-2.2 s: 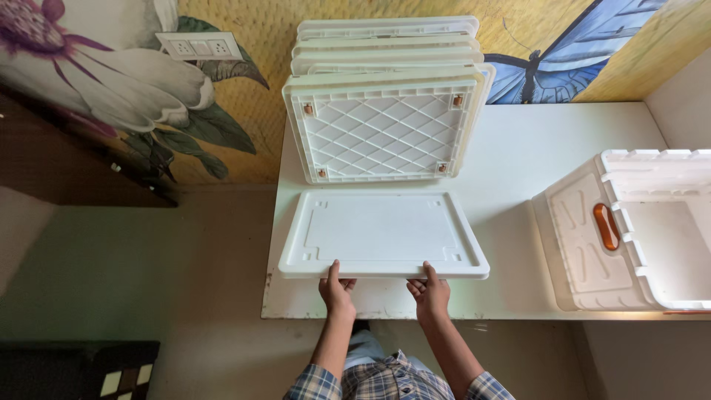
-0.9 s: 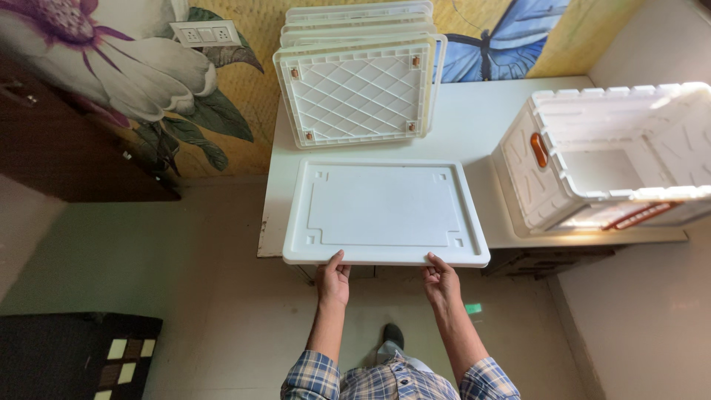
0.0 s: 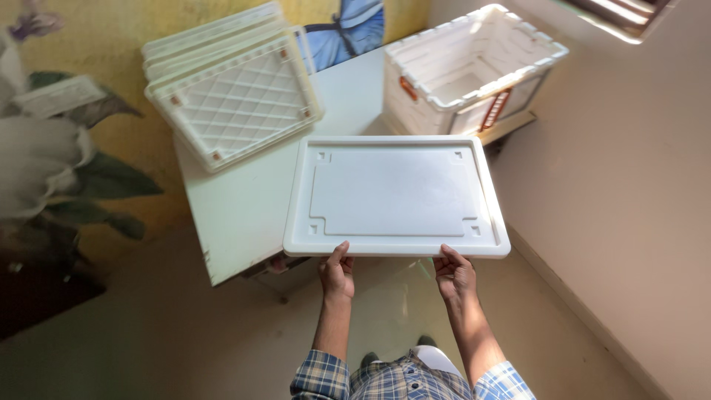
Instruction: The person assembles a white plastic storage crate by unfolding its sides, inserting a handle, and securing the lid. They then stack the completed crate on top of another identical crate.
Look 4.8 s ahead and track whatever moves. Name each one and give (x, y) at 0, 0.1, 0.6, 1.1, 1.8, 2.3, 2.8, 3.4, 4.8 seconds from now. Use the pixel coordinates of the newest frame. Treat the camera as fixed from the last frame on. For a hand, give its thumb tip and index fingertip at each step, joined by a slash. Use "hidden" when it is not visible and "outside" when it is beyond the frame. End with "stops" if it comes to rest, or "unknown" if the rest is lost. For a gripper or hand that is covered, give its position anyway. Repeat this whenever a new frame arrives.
white plastic crate lid: (393, 194) (414, 190) (513, 144) (575, 107) (555, 74) (517, 63) (497, 49) (487, 32) (484, 34)
left hand: (345, 244)/(339, 239) (363, 239)/(355, 233) (464, 186)/(453, 177) (524, 157)/(516, 156) (516, 126)/(504, 123) (492, 114)/(484, 114) (480, 99)/(472, 102) (472, 81)/(469, 84) (469, 84)/(473, 102)
right hand: (446, 247)/(450, 246) (465, 246)/(470, 246) (560, 208)/(565, 211) (631, 165)/(633, 162) (614, 117)/(611, 117) (579, 95)/(572, 96) (556, 73)/(549, 76) (541, 47)/(534, 50) (537, 53)/(532, 70)

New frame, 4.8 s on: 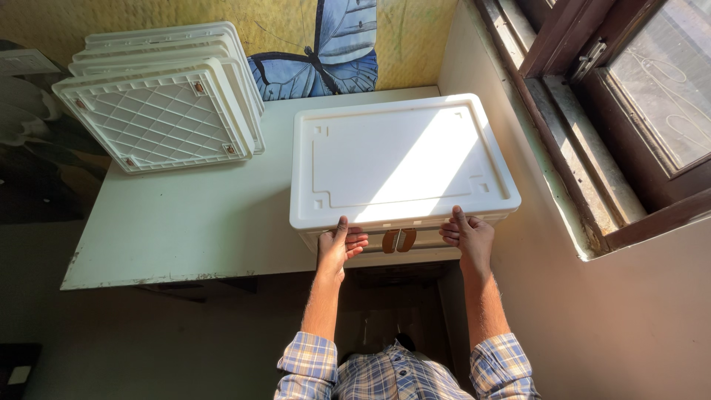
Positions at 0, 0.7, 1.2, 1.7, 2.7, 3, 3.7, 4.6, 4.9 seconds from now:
white plastic crate lid: (399, 159) (397, 161) (396, 169) (394, 168) (400, 167) (395, 164) (388, 154) (376, 155) (374, 153)
left hand: (343, 217)/(359, 232) (363, 223)/(370, 229) (430, 229)/(430, 213) (430, 231)/(432, 217) (417, 223)/(411, 219) (377, 222)/(378, 217) (296, 212)/(289, 200) stops
right hand: (456, 208)/(451, 221) (481, 213)/(477, 223) (520, 218)/(514, 216) (513, 214)/(506, 213) (490, 221)/(497, 211) (460, 218)/(458, 212) (345, 216)/(343, 210) (304, 217)/(305, 214) (306, 217)/(308, 214)

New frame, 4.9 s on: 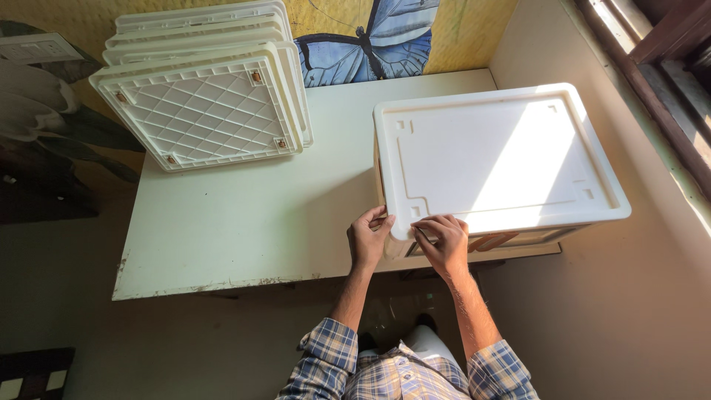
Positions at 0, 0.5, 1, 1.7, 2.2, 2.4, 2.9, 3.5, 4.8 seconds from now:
white plastic crate lid: (493, 158) (493, 163) (490, 167) (485, 167) (486, 171) (486, 172) (486, 166) (487, 169) (475, 171)
left hand: (393, 217)/(386, 208) (377, 192)/(372, 185) (376, 157)/(371, 149) (388, 110)/(391, 105) (399, 114)/(405, 112) (398, 114)/(405, 112) (386, 128)/(389, 113) (420, 160)/(421, 140) (521, 125)/(525, 108)
right hand: (415, 229)/(415, 226) (412, 203)/(413, 198) (398, 188)/(402, 181) (377, 153)/(384, 137) (383, 154)/(388, 138) (382, 154)/(388, 137) (383, 158)/(392, 144) (445, 198)/(456, 186) (560, 161)/(580, 148)

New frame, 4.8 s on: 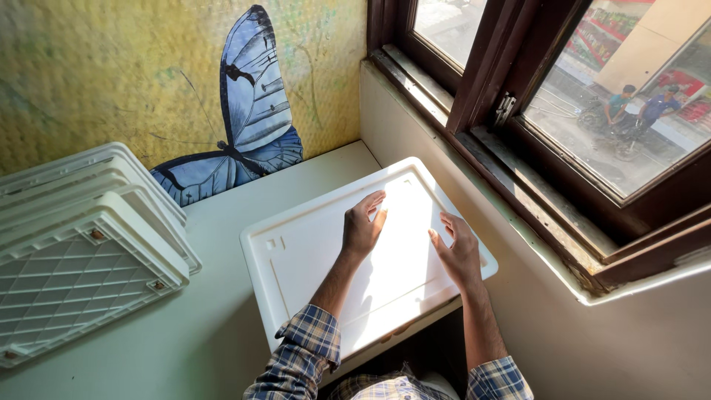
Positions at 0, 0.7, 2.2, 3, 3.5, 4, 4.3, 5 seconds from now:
white plastic crate lid: (367, 256) (359, 267) (359, 264) (352, 240) stops
left hand: (384, 209)/(382, 191) (390, 181)/(388, 159) (378, 192)/(377, 177) (368, 282)/(346, 255) (326, 385)/(294, 360) outside outside outside
right hand: (430, 232)/(442, 214) (412, 188)/(417, 168) (424, 202)/(426, 184) (467, 250)/(441, 237) (449, 309)/(418, 292) outside/(298, 390) outside outside

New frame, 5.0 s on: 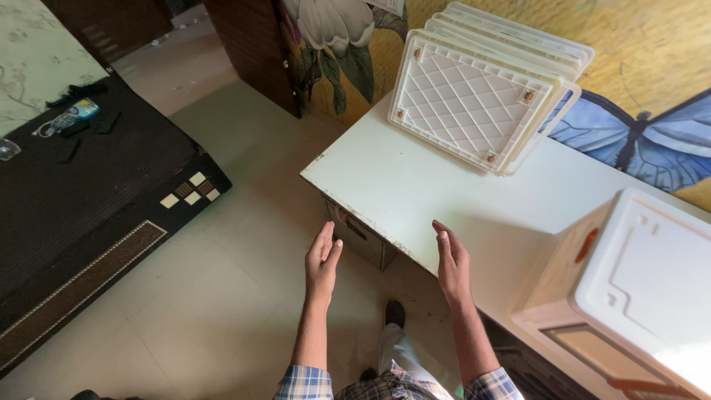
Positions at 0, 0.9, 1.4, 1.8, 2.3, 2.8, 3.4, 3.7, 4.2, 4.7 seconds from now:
collapsed white crate with lattice base: (472, 104) (472, 104) (472, 104) (472, 104) (479, 99) (481, 96) (477, 97) (474, 101) (458, 116) (437, 145)
left hand: (339, 242)/(329, 223) (408, 135)/(403, 125) (434, 99)/(432, 94) (454, 58)/(457, 62) (456, 35)/(465, 49) (462, 33)/(471, 43) (445, 49)/(455, 54) (436, 61)/(447, 64) (418, 97)/(426, 93) (392, 143)/(398, 145)
right hand: (444, 234)/(436, 223) (498, 137)/(488, 137) (512, 113)/(499, 117) (523, 81)/(509, 82) (534, 62)/(520, 69) (542, 61)/(520, 69) (523, 82)/(508, 85) (513, 96)/(502, 96) (489, 130)/(481, 126) (452, 182)/(447, 179)

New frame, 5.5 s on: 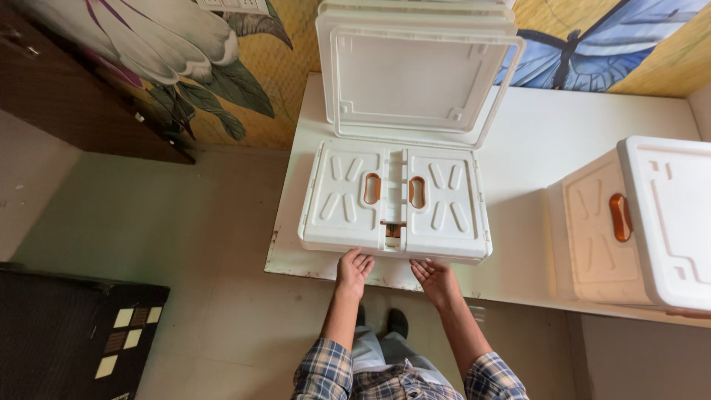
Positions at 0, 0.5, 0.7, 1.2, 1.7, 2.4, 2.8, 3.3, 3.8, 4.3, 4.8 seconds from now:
collapsed white crate with lattice base: (394, 200) (394, 203) (396, 204) (396, 204) (397, 206) (408, 209) (413, 206) (412, 201) (413, 203) stops
left hand: (356, 248)/(363, 247) (357, 252)/(365, 252) (359, 255)/(368, 256) (389, 256)/(390, 250) (398, 252)/(398, 245) (482, 252)/(491, 233) (518, 251)/(531, 236) (509, 248)/(524, 234) (510, 255)/(525, 237) (474, 248)/(484, 232) (389, 239)/(392, 220)
right hand: (430, 261)/(422, 256) (427, 262)/(418, 257) (427, 266)/(421, 263) (437, 271)/(435, 264) (475, 282)/(474, 274) (539, 299)/(536, 287) (580, 315)/(578, 299) (563, 304)/(562, 291) (550, 301)/(546, 289) (521, 293)/(516, 281) (458, 259)/(453, 248)

